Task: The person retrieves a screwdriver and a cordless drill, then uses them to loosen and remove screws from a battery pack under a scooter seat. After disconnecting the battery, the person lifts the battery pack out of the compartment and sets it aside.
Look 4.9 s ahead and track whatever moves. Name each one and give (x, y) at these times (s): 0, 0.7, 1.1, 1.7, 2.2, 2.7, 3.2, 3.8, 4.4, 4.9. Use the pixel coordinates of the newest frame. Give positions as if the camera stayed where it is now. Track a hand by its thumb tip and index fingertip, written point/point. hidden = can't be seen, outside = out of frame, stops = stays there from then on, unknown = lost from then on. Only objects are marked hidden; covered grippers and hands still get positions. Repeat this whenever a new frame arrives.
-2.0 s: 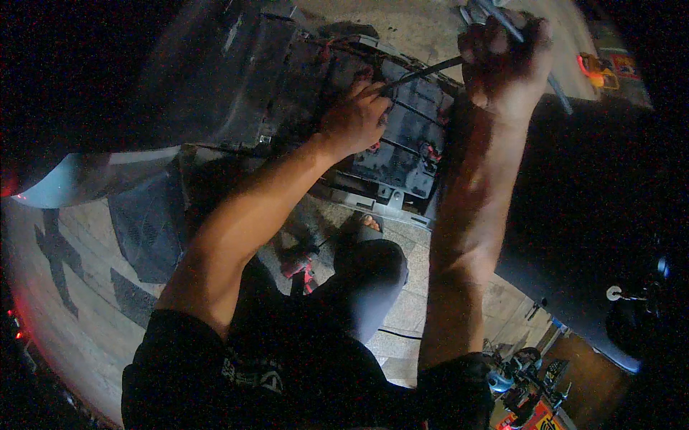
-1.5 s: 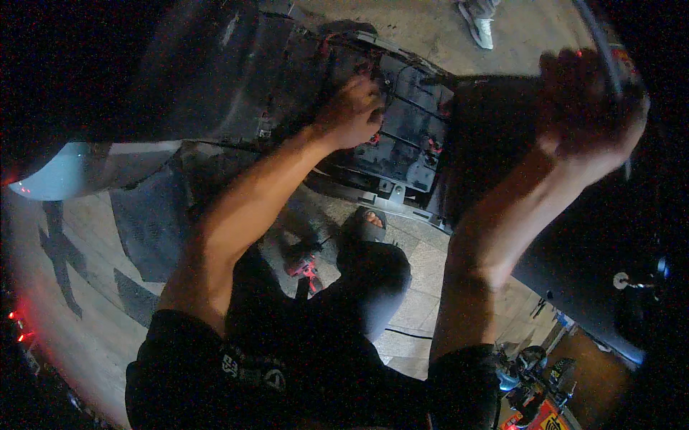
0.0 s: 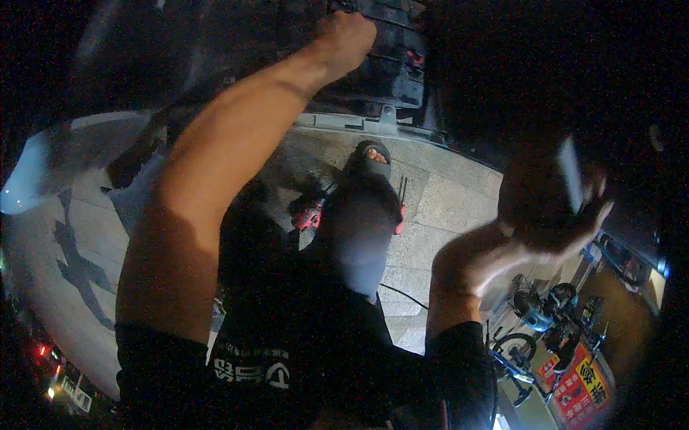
T-handle socket wrench: (565, 177) (423, 233) (424, 240) stops
red-handled screwdriver: (401, 215) (401, 215) (408, 201) (362, 64) (364, 66) (366, 57) (373, 76) (386, 80) (387, 66) (384, 81)
left hand: (355, 39)/(358, 37) (341, 35)/(333, 36) (355, 42)/(351, 34) (340, 50)/(342, 33) (343, 51)/(346, 37) (344, 50)/(346, 36) (347, 53)/(344, 41) (346, 53)/(346, 40) (335, 49)/(342, 37) (341, 52)/(348, 39)
right hand: (606, 205)/(588, 161) (421, 234)/(432, 219) (402, 205)/(410, 204) (387, 79)/(377, 55) (390, 84)/(381, 63) (397, 83)/(391, 69) (389, 98)/(380, 81) (395, 99)/(387, 74) (389, 83)/(378, 61) (386, 98)/(377, 67)

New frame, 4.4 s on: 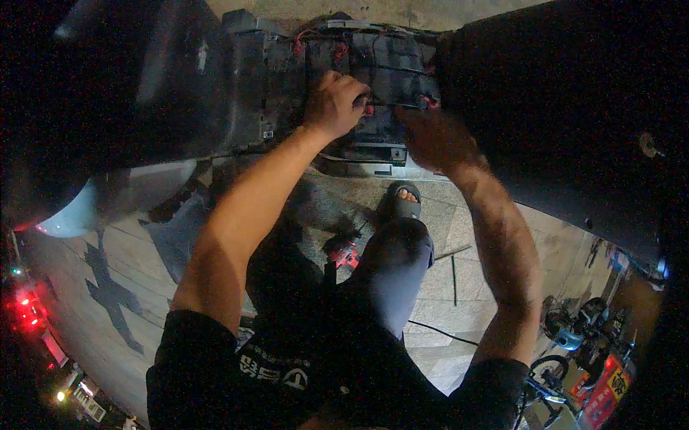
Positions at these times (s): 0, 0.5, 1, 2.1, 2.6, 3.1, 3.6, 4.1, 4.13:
T-handle socket wrench: (453, 272) (453, 272) (453, 272) (449, 260) (463, 285) (458, 261) (438, 272) (438, 281) (437, 280)
red-handled screwdriver: (407, 116) (407, 130) (394, 126) (400, 276) stops
left hand: (360, 101)/(365, 90) (365, 104)/(370, 91) (358, 104)/(366, 90) (349, 101)/(361, 87) (370, 105)/(373, 94) (366, 96)/(369, 86) (377, 90)/(375, 86) (364, 94)/(364, 91) (363, 94)/(363, 90)
right hand: (411, 132)/(399, 112) (409, 145)/(399, 117) (401, 144)/(390, 117) (449, 263)/(454, 259) (460, 283)/(460, 281) (455, 257)/(454, 250) (439, 260)/(438, 259) (442, 280)/(446, 283) (441, 280)/(446, 283)

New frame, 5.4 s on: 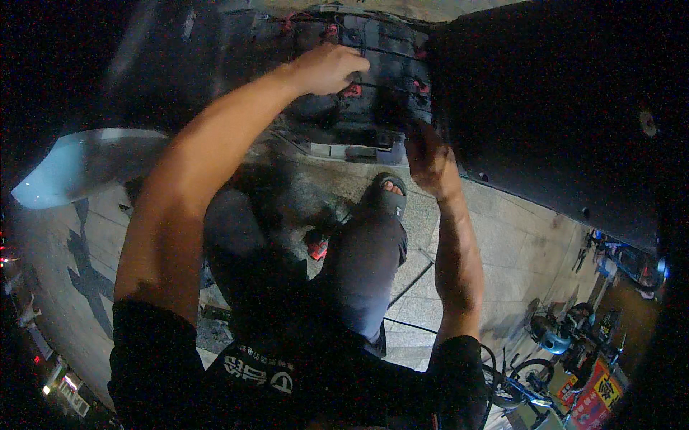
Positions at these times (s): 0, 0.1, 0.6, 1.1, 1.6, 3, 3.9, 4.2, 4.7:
T-handle socket wrench: (418, 277) (418, 277) (418, 277) (418, 277) (418, 277) (431, 279) (448, 27) (448, 36) (440, 14)
red-handled screwdriver: (416, 131) (415, 123) (401, 102) (398, 106) (396, 119) (381, 287) stops
left hand: (349, 75)/(361, 71) (350, 76)/(363, 70) (349, 79)/(362, 61) (348, 80)/(360, 66) (351, 80)/(360, 68) (334, 98)/(343, 87) (352, 104)/(353, 89) (351, 100)/(354, 89) (351, 105)/(354, 88)
right hand: (409, 143)/(411, 125) (409, 135)/(407, 116) (402, 117)/(396, 99) (399, 110)/(387, 94) (397, 133)/(389, 107) (428, 274)/(431, 271) (511, 3)/(468, 18) (506, 14)/(461, 26) outside

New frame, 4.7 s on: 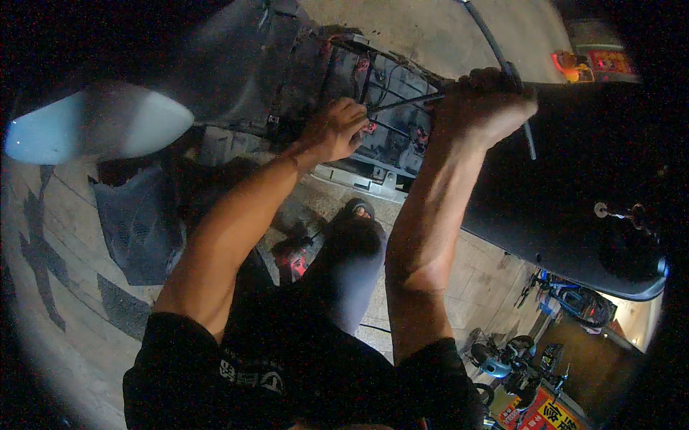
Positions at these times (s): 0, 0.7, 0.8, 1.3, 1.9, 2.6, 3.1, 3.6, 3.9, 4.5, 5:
T-handle socket wrench: (474, 89) (440, 71) (437, 62) (565, 164) (380, 303) (378, 267) (378, 267) hidden hidden hidden hidden
red and black cordless drill: (295, 263) (295, 263) (295, 263) (295, 263) (292, 269) (290, 273) (336, 289) (436, 317) (445, 196) (442, 160) (447, 145)
left hand: (357, 136)/(366, 121) (525, 168)/(525, 141) (486, 217)/(493, 192) (351, 135)/(356, 113) (336, 148)/(341, 128) (292, 245)/(285, 233) (333, 206)/(331, 199) (345, 114)/(349, 106) (341, 132)/(347, 122) (341, 134)/(344, 120) (340, 133)/(349, 117)
right hand: (518, 79)/(501, 82) (486, 52)/(454, 40) (480, 45)/(437, 32) (565, 156)/(579, 125) (384, 316)/(382, 313) (340, 314)/(350, 312) (334, 334)/(345, 317) (424, 340)/(440, 315) (442, 218)/(438, 200) (430, 186)/(429, 160) (433, 164)/(430, 137)

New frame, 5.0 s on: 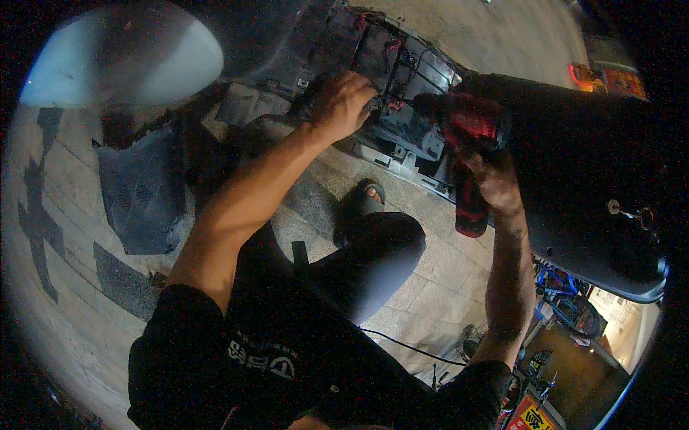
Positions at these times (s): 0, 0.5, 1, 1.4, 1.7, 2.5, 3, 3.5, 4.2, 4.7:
red and black cordless drill: (472, 131) (466, 97) (465, 94) (463, 90) (466, 97) (481, 121) (478, 124) (473, 113) (474, 119) (440, 210)
short battery jumper cable with red cap: (394, 105) (394, 105) (394, 105) (394, 105) (394, 105) (394, 105) (394, 105) (399, 107) (401, 107) (315, 201)
left hand: (365, 108)/(376, 92) (370, 103)/(386, 89) (368, 93)/(377, 85) (368, 97)/(378, 89) (371, 98)/(379, 88) (378, 92)/(378, 84) (380, 63)/(376, 56) (400, 109)/(399, 96) (392, 109)/(389, 102) (320, 203)/(316, 198)
right hand: (461, 145)/(459, 119) (457, 123)/(456, 97) (454, 125)/(452, 101) (455, 120)/(450, 95) (459, 126)/(457, 98) (476, 144)/(478, 110) (473, 147)/(472, 120) (472, 148)/(469, 122) (475, 150)/(474, 125) (451, 246)/(449, 189)

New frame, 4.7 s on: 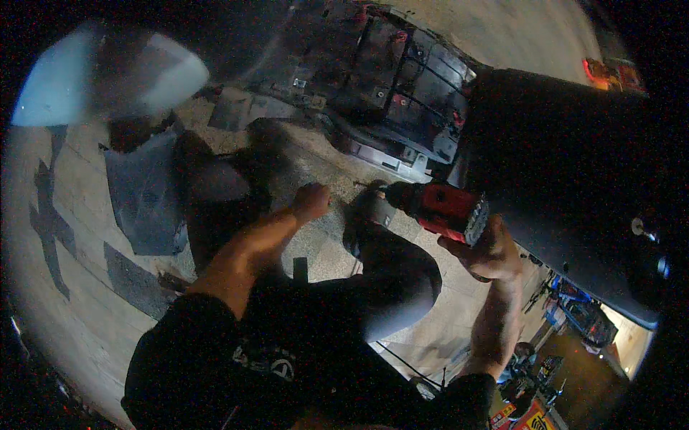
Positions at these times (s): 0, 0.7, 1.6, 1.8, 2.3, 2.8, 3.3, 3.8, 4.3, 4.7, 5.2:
red and black cordless drill: (447, 213) (458, 185) (454, 111) (446, 103) (442, 91) (409, 50) (419, 54) (482, 54) (478, 50) (466, 38) (455, 12)
left hand: (328, 203)/(325, 198) (329, 136)/(340, 145) (321, 92)/(329, 75) (321, 95)/(328, 81) (323, 92)/(326, 84) (331, 93)/(329, 82) (339, 84)/(339, 71) (333, 61)/(330, 54) (371, 47)/(361, 42) (388, 50)/(378, 41) (388, 44)/(385, 41)
right hand: (452, 255)/(452, 195) (467, 233)/(463, 170) (439, 138)/(439, 102) (435, 135)/(432, 102) (430, 122)/(423, 93) (432, 89)/(418, 57) (429, 98)/(418, 68) (472, 84)/(471, 60) (471, 72)/(468, 61) (461, 65)/(456, 47) (462, 44)/(461, 24)

